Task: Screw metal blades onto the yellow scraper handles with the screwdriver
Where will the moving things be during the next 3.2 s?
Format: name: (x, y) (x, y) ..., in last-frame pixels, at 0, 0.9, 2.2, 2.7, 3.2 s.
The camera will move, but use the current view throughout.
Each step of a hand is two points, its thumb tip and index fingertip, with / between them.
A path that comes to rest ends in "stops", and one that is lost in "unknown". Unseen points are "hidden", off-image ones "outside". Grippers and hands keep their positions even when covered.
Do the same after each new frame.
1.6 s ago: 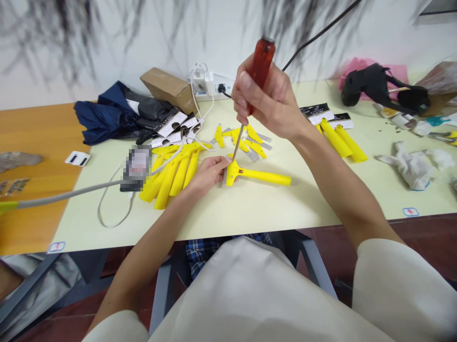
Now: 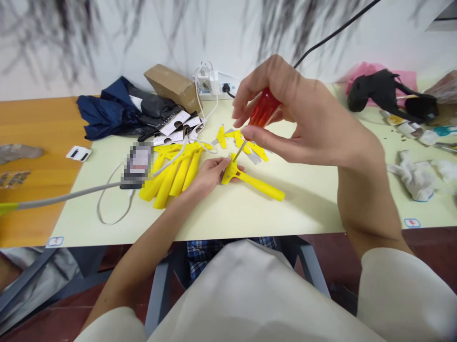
red-handled screwdriver: (255, 125) (265, 127) (240, 125) (238, 118) (251, 117)
left hand: (235, 157)/(237, 166) (242, 166)/(236, 166) (234, 159)/(233, 161) (233, 158)/(232, 159) (231, 157)/(229, 157)
right hand: (247, 142)/(242, 115) (262, 153)/(251, 110) (243, 135)/(229, 110) (231, 131)/(224, 100) (237, 130)/(226, 94)

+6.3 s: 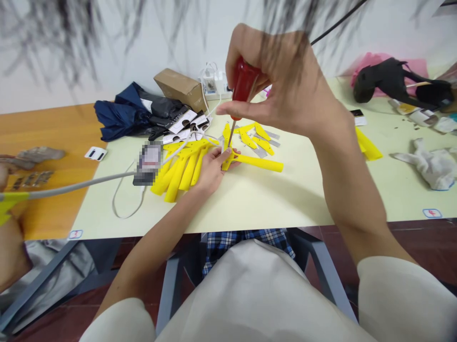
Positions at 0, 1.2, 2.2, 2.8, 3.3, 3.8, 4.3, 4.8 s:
red-handled screwdriver: (239, 104) (238, 99) (233, 106) (227, 106) (224, 106) (230, 97) stops
right hand: (220, 114)/(234, 91) (232, 111)/(222, 82) (220, 121)/(215, 88) (221, 121)/(203, 86) (227, 118)/(198, 80) (228, 113)/(203, 66) (229, 119)/(217, 79) (214, 121)/(220, 74)

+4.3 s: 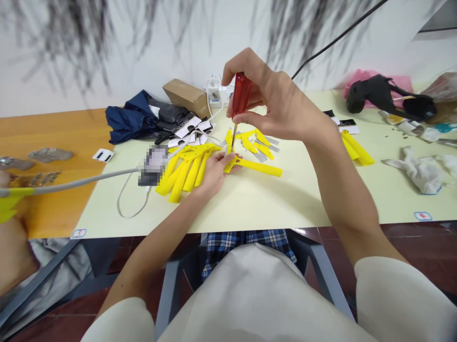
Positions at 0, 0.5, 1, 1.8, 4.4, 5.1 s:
red-handled screwdriver: (238, 111) (237, 109) (241, 106) (338, 115) (306, 167) (309, 169)
yellow scraper: (249, 164) (249, 168) (249, 167) (251, 170) (269, 140) (269, 140)
right hand: (234, 126)/(226, 92) (221, 127)/(228, 88) (223, 117)/(237, 79) (352, 102)/(378, 115) (283, 157)/(297, 168) (284, 157)/(300, 168)

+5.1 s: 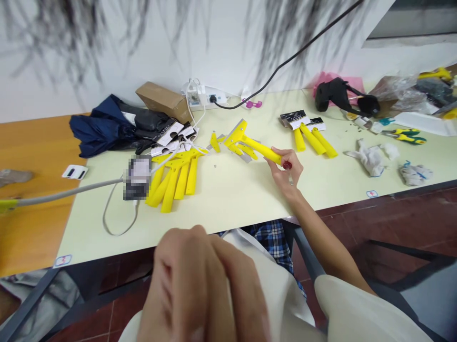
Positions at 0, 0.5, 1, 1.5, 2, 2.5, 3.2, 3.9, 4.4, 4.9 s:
red-handled screwdriver: (288, 167) (302, 150) (293, 148) (284, 151) (283, 152) (282, 153) (283, 151) (273, 118) (275, 118) (272, 122)
yellow scraper: (252, 143) (262, 133) (267, 130) (250, 137) (256, 134) (259, 135) (270, 149) (258, 121) (263, 123) (259, 128)
black and white card sleeve: hidden hidden hidden hidden hidden hidden hidden (237, 169) (249, 144) (245, 146)
right hand: (266, 158)/(280, 167) (279, 147)/(287, 158) (270, 150)/(283, 158) (265, 155)/(276, 160) (270, 155)/(276, 158) (270, 156)/(274, 159) (261, 166)/(271, 160) (253, 125)/(264, 128) (254, 133)/(266, 132) (251, 137)/(264, 136)

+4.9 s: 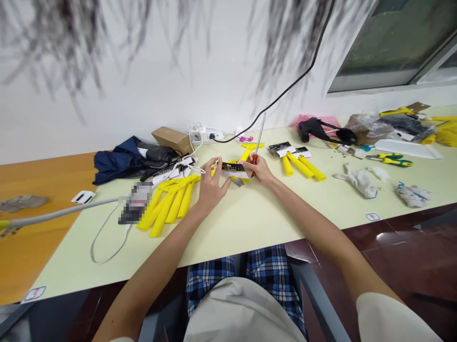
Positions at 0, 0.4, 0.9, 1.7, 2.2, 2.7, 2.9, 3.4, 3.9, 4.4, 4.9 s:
red-handled screwdriver: (257, 150) (256, 151) (261, 149) (259, 160) (250, 153) (267, 148) (273, 146) (269, 149) (254, 155) (250, 156) (255, 156)
yellow scraper: (246, 155) (243, 159) (246, 157) (249, 157) (248, 153) (245, 156) (244, 157) (239, 168) (231, 187) (224, 190) (224, 188)
black and white card sleeve: (235, 170) (228, 171) (229, 171) (230, 170) (231, 168) (225, 168) (230, 169) (235, 174) (234, 175) (231, 172) (228, 169)
left hand: (230, 177)/(224, 156) (227, 181)/(221, 158) (233, 180)/(213, 156) (234, 177)/(231, 169) (232, 173)/(231, 172) (226, 170)/(226, 168) (230, 172)/(231, 171) (236, 178)/(233, 174) (236, 178)/(232, 174) (232, 173)/(229, 171) (230, 171)/(227, 171)

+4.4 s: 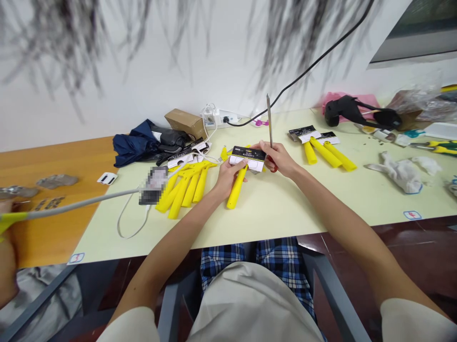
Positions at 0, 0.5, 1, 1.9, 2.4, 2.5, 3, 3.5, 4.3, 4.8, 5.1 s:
red-handled screwdriver: (271, 141) (276, 141) (279, 139) (282, 139) (279, 143) (265, 157) (277, 207) (317, 229) (296, 158) (296, 156) (229, 175)
yellow scraper: (241, 177) (240, 175) (242, 174) (243, 173) (239, 164) (239, 161) (258, 185) (286, 214) (291, 153) (294, 156) (294, 156)
black and white card sleeve: (248, 158) (246, 155) (248, 154) (249, 153) (234, 141) (232, 140) (246, 164) (263, 198) (281, 141) (283, 145) (283, 145)
left hand: (249, 159)/(246, 158) (248, 157)/(243, 157) (247, 157)/(244, 156) (246, 157)/(245, 159) (236, 150)/(235, 151) (236, 149)/(234, 150) (233, 172)/(239, 174) (239, 222)/(243, 216) unknown
right hand: (259, 142)/(254, 155) (253, 151)/(254, 151) (255, 149)/(258, 149) (257, 147)/(260, 148) (254, 151)/(258, 146) (247, 169)/(251, 159) (276, 211)/(266, 198) (313, 235)/(301, 223) (296, 163)/(302, 163) (292, 160)/(300, 159) (235, 174)/(232, 170)

